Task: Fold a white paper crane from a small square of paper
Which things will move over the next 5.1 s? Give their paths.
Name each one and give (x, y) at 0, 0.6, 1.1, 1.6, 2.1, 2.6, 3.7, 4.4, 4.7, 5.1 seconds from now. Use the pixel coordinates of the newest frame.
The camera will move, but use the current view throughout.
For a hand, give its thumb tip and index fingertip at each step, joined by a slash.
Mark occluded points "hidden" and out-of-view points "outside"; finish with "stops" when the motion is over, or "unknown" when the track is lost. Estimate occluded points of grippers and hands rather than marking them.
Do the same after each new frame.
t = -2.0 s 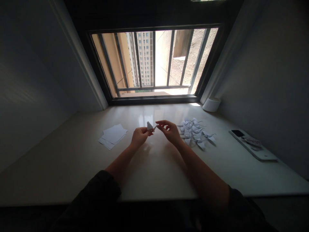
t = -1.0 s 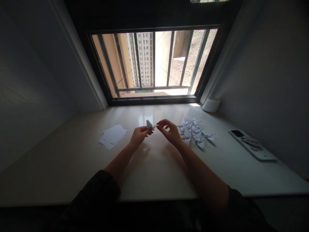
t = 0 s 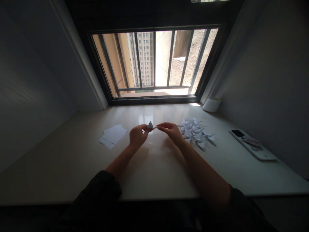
right hand: (158, 127)/(158, 126) (158, 126)/(157, 125) (158, 127)/(158, 126) (158, 127)/(157, 128) (160, 124)/(159, 126) (158, 126)/(158, 129) (153, 132)/(153, 133) stops

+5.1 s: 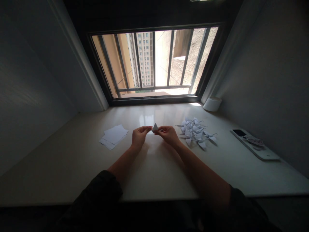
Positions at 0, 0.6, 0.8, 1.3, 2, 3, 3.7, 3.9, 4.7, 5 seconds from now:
left hand: (152, 128)/(152, 127) (152, 127)/(152, 127) (151, 127)/(151, 127) (150, 126)/(150, 126) (154, 128)/(154, 125) (152, 127)/(152, 127) (154, 128)/(154, 127) (153, 127)/(153, 130) (154, 129)/(154, 134) (154, 129)/(153, 135)

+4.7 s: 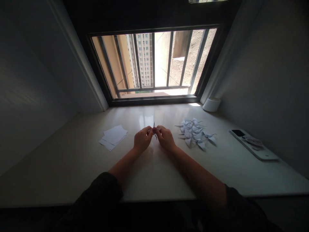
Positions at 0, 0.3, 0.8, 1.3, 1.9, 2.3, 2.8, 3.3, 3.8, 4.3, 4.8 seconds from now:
left hand: (154, 130)/(153, 135) (153, 129)/(153, 135) (153, 127)/(154, 132) (152, 125)/(153, 131) (150, 125)/(151, 132) (151, 125)/(152, 132) (152, 126)/(153, 123) (151, 126)/(152, 127) (156, 129)/(157, 128) (157, 130)/(159, 129) (153, 128)/(154, 125)
right hand: (155, 129)/(156, 136) (156, 129)/(155, 134) (158, 125)/(158, 133) (161, 123)/(158, 130) (162, 123)/(159, 131) (161, 123)/(159, 131) (158, 125)/(159, 132) (157, 129)/(154, 122) (159, 128)/(155, 124) (162, 127)/(158, 129) (159, 128)/(159, 132)

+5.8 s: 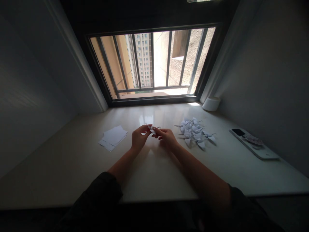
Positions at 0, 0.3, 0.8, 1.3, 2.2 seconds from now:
right hand: (154, 128)/(153, 135) (154, 130)/(153, 136) (151, 134)/(153, 136) (150, 136)/(151, 135) (158, 127)/(158, 125)

